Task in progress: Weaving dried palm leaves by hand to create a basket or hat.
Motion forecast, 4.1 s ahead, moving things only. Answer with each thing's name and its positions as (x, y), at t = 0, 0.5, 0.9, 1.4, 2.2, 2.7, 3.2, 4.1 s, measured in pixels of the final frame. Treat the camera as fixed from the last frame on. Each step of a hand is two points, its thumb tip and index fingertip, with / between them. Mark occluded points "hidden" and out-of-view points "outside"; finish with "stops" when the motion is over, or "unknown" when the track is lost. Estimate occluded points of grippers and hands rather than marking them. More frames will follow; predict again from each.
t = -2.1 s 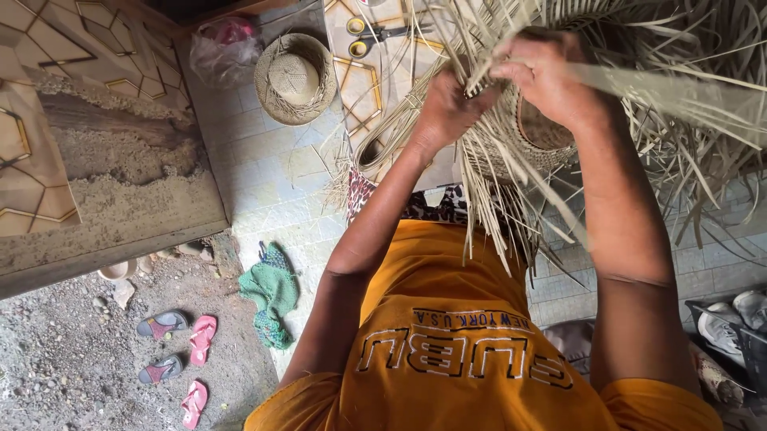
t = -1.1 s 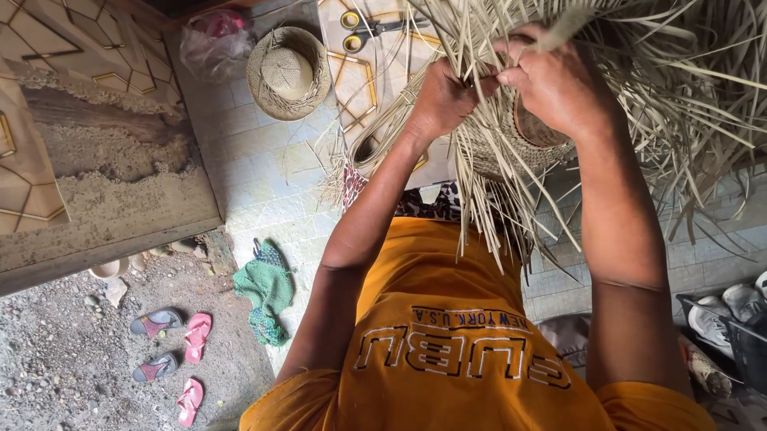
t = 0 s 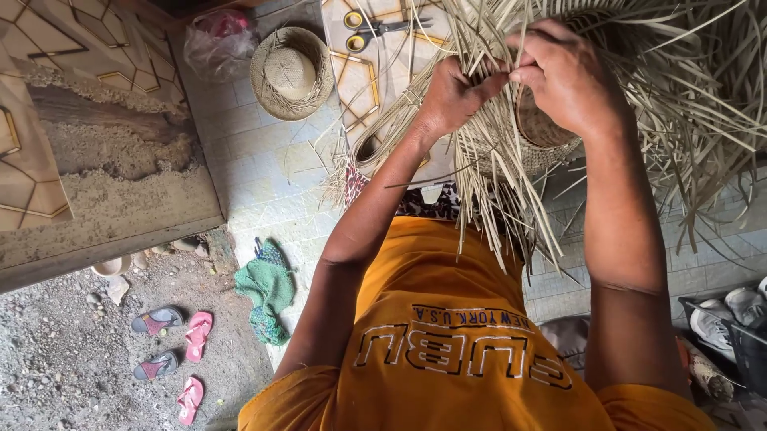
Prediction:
partly woven palm-leaf hat: (538, 98) (545, 94) (545, 92) (545, 98) (531, 113) (524, 106) (538, 98) (546, 96)
left hand: (503, 81)/(490, 100) (517, 78)/(505, 91) (513, 74)/(511, 76) (523, 73)/(507, 80) (509, 77)/(504, 61) (510, 82)/(519, 63) (513, 65)/(496, 72) (460, 127)/(462, 126)
right hand: (518, 69)/(518, 56) (521, 55)/(521, 53) (529, 52)/(540, 66) (524, 103)/(531, 111) (571, 222)/(570, 216) (558, 218)/(560, 215) (573, 226)/(570, 229) (480, 126)/(474, 111)

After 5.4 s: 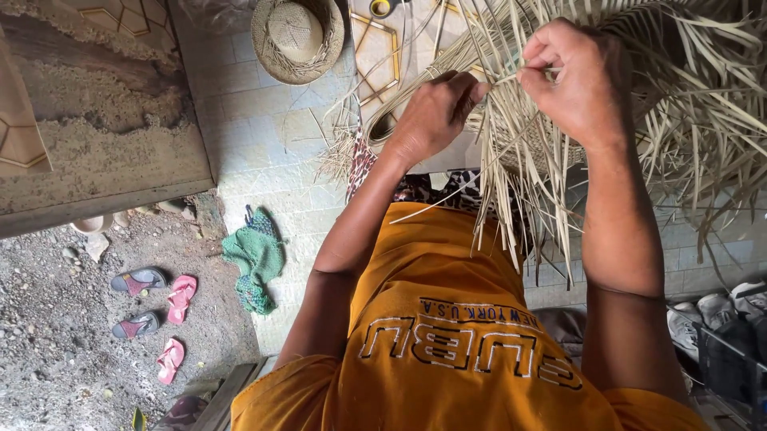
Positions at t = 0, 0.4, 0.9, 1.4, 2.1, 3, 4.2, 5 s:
partly woven palm-leaf hat: (557, 90) (564, 89) (580, 90) stops
left hand: (487, 91)/(470, 102) (486, 94)/(490, 97) (483, 95)/(490, 98) (482, 93)/(488, 97) (490, 94)/(493, 92) (492, 97)/(498, 85) (498, 87)/(501, 92) (509, 91)/(506, 95)
right hand: (526, 67)/(530, 54) (553, 54)/(551, 44) outside/(703, 35) (550, 69)/(560, 57) (502, 76)/(518, 78) (496, 74)/(522, 79) (514, 74)/(507, 81) (517, 53)/(513, 58)

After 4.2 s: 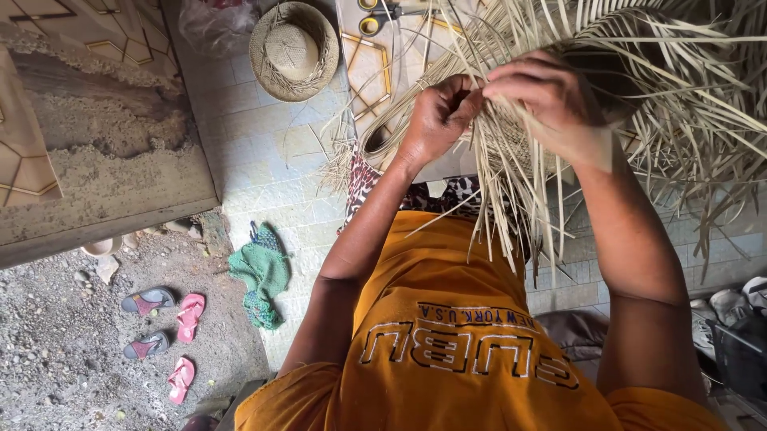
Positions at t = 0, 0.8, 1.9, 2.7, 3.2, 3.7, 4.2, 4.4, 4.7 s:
left hand: (482, 97)/(485, 102) (493, 100)/(491, 105) (506, 97)/(493, 111) (503, 85)/(504, 95) (503, 95)/(500, 102) (509, 98)/(496, 107) (508, 100)/(492, 111) (506, 94)/(506, 101) (506, 93)/(505, 98)
right hand: (497, 84)/(491, 91) (500, 65)/(496, 70) (506, 69)/(510, 69) (518, 87)/(510, 88) (519, 67)/(517, 78) (533, 70)/(541, 76) (549, 58)/(559, 71) (546, 56)/(554, 55) (522, 78)/(514, 67)

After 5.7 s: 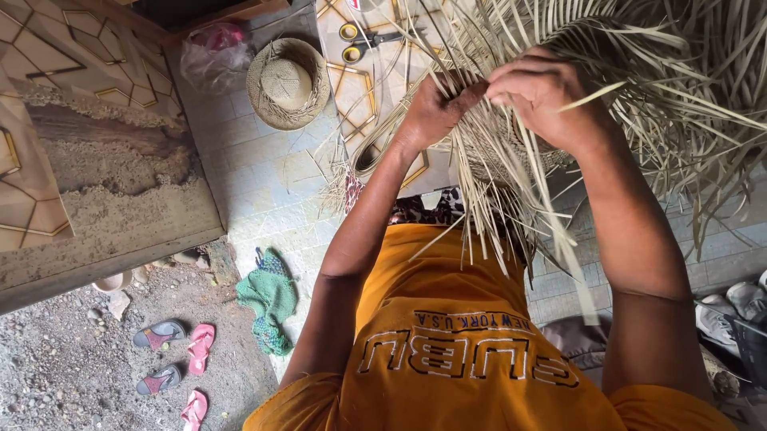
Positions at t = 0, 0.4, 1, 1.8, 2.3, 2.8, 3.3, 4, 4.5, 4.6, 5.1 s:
partly woven palm-leaf hat: (537, 103) (540, 103) (543, 104) (541, 103) (548, 106) (537, 98) (532, 112) (524, 126) (526, 116) (534, 126) (525, 125)
left hand: (482, 94)/(487, 93) (481, 93)/(486, 87) (482, 95)/(484, 96) (476, 82)/(485, 75) (492, 80)/(484, 100) (482, 87)/(478, 109) (486, 96)/(484, 113) (471, 93)/(465, 92) (476, 93)/(458, 124) (477, 100)/(464, 128) (477, 108)/(466, 114)
right hand: (494, 82)/(495, 94) (516, 83)/(498, 83) (498, 86)/(493, 86) (490, 103)/(504, 116) (495, 107)/(508, 123) (520, 172)/(523, 164) (529, 230)/(530, 223) (534, 226)/(528, 226) (522, 218)/(520, 209) (521, 218)/(522, 210) (528, 223)/(529, 222)

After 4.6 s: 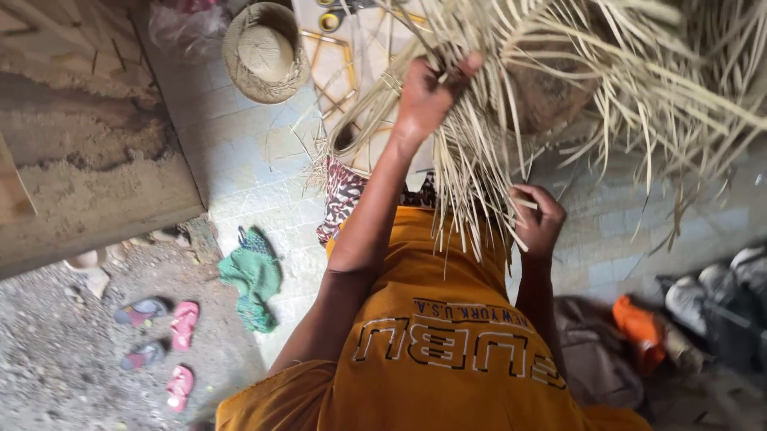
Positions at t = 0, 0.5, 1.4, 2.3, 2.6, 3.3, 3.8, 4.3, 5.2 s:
partly woven palm-leaf hat: (533, 93) (524, 92) (519, 97) (514, 98) (514, 99) (510, 97) (516, 83) stops
left hand: (474, 61)/(459, 94) (473, 71)/(461, 78) (467, 85)/(458, 112) (469, 79)/(461, 94) (485, 77)/(488, 72) (441, 89)/(440, 97) (452, 72)/(439, 102) (456, 79)/(443, 108) (455, 67)/(447, 100)
right hand: (515, 194)/(515, 185) (522, 199)/(523, 198) (555, 199)/(549, 191) (704, 147)/(695, 142) (419, 158)/(413, 157) (446, 134)/(452, 124) (460, 111)/(473, 108) (465, 100)/(464, 112) (467, 124)/(465, 130)

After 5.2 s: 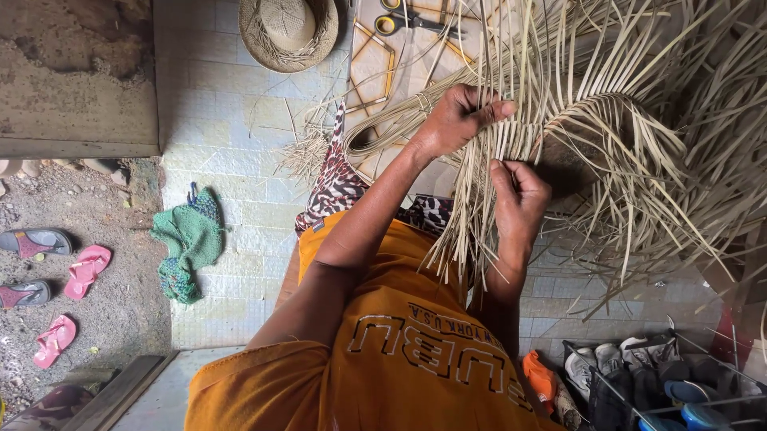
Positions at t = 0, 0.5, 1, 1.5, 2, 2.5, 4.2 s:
partly woven palm-leaf hat: (551, 146) (557, 148) (555, 145) (565, 152) (562, 153) (561, 151) (571, 150)
left hand: (508, 109)/(485, 134) (517, 122)/(496, 131) (490, 94)/(484, 117) (509, 147)/(502, 145) (451, 99)/(450, 103) (468, 134)/(474, 134) (483, 129)/(487, 136)
right hand: (493, 162)/(489, 167) (501, 169)/(500, 169) (532, 176)/(496, 176) (510, 142)/(510, 136) (555, 119)/(560, 119) (514, 123)/(517, 127) unknown

